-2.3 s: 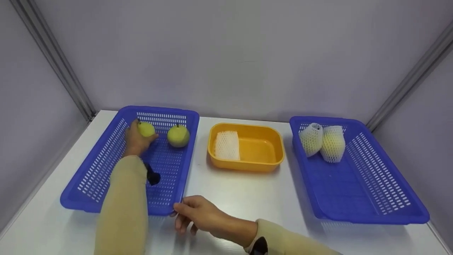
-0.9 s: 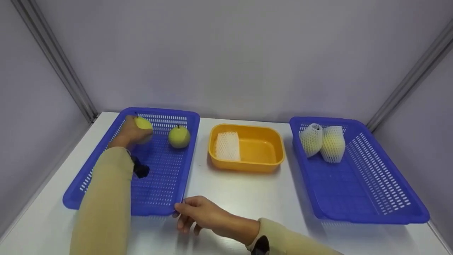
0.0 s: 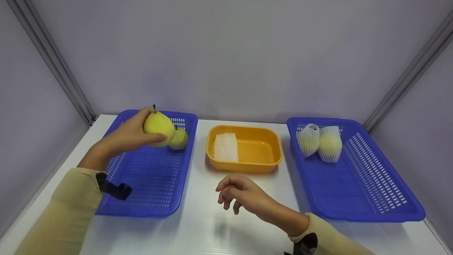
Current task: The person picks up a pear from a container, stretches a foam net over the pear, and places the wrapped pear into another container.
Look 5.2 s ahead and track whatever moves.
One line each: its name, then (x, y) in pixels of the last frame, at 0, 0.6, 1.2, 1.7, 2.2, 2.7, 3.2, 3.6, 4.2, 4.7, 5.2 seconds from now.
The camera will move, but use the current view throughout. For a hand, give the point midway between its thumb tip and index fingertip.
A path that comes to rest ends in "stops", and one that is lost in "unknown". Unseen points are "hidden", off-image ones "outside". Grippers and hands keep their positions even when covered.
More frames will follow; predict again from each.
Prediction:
yellow-green pear: hidden (197, 160) (223, 184) (244, 202) (249, 218) (248, 210) (249, 205) stops

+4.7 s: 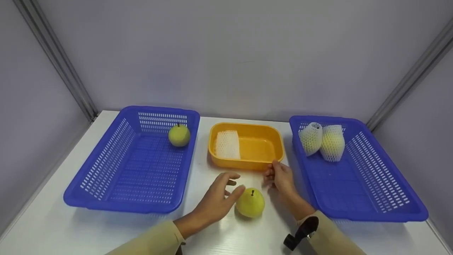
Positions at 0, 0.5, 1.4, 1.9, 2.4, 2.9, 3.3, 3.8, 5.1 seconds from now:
white foam net sleeve: (228, 145) (228, 145) (231, 144) (233, 142) (237, 129) (239, 124) (241, 132) (244, 134) (248, 180)
left hand: (243, 178) (232, 122) (226, 143) (223, 139) (227, 133) (232, 130) (234, 136) (240, 142) (249, 175)
right hand: (271, 163) (271, 163) (269, 163) (268, 163) (268, 163) (268, 163) (266, 165) (263, 166) (255, 175)

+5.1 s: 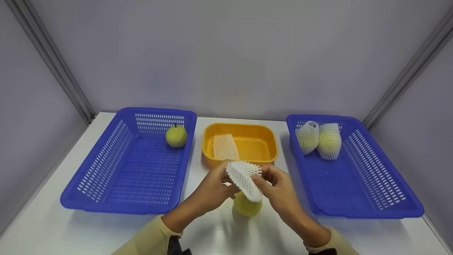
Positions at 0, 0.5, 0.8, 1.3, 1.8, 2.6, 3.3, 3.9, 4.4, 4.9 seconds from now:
yellow-green pear: (247, 204) (247, 204) (247, 204) (247, 204) (247, 204) (247, 204) (248, 201) (248, 201) (248, 202) (249, 192)
white foam net sleeve: (245, 179) (245, 181) (245, 182) (244, 180) (247, 200) (249, 201) (248, 198) (248, 199) (248, 201) (249, 192)
left hand: (246, 174) (247, 175) (245, 173) (229, 171) (233, 188) (238, 191) (245, 197) (246, 193) (246, 198) (248, 188)
right hand: (252, 174) (253, 176) (253, 177) (261, 179) (264, 194) (262, 192) (253, 198) (253, 195) (253, 200) (254, 190)

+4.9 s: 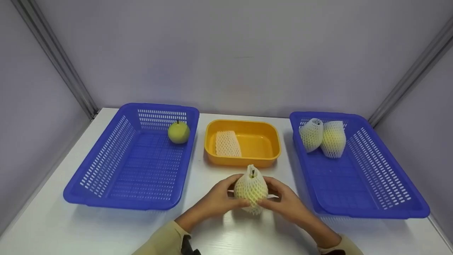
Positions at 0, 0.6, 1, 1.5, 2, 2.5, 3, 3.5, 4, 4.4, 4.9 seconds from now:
yellow-green pear: (251, 190) (254, 166) (259, 163) (259, 161) (259, 161) (262, 161) (259, 158) (260, 162) (256, 160) (257, 163) (259, 169)
white foam net sleeve: (251, 189) (254, 165) (259, 161) (259, 159) (259, 159) (262, 159) (260, 156) (261, 161) (257, 158) (257, 161) (259, 169)
left hand: (250, 186) (251, 159) (248, 155) (249, 156) (246, 155) (246, 155) (244, 153) (249, 158) (245, 155) (248, 159) (252, 167)
right hand: (256, 187) (264, 165) (275, 160) (275, 160) (274, 161) (275, 160) (279, 158) (271, 160) (272, 159) (264, 164) (262, 168)

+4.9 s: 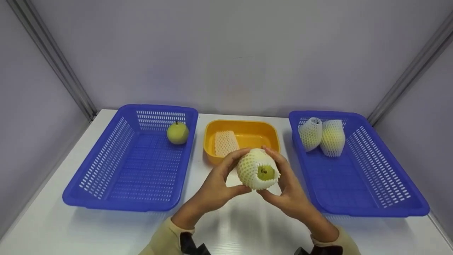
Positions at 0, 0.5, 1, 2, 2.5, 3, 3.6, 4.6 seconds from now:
yellow-green pear: (258, 169) (257, 169) (260, 171) (305, 147) (331, 124) (322, 140) (317, 156) (318, 157)
white foam net sleeve: (258, 169) (257, 169) (261, 170) (307, 145) (333, 122) (322, 139) (317, 155) (318, 156)
left hand: (252, 167) (252, 167) (254, 165) (276, 179) (318, 201) (319, 206) (319, 206) (305, 199)
right hand: (261, 168) (261, 168) (262, 168) (306, 140) (333, 119) (323, 136) (314, 156) (323, 137)

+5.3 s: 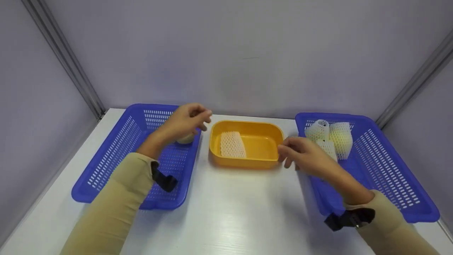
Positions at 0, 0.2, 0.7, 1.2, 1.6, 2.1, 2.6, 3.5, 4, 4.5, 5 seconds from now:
yellow-green pear: (185, 137) (185, 137) (185, 137) (185, 137) (184, 133) (184, 134) (183, 135) (177, 130) (168, 118) (159, 122) (165, 148)

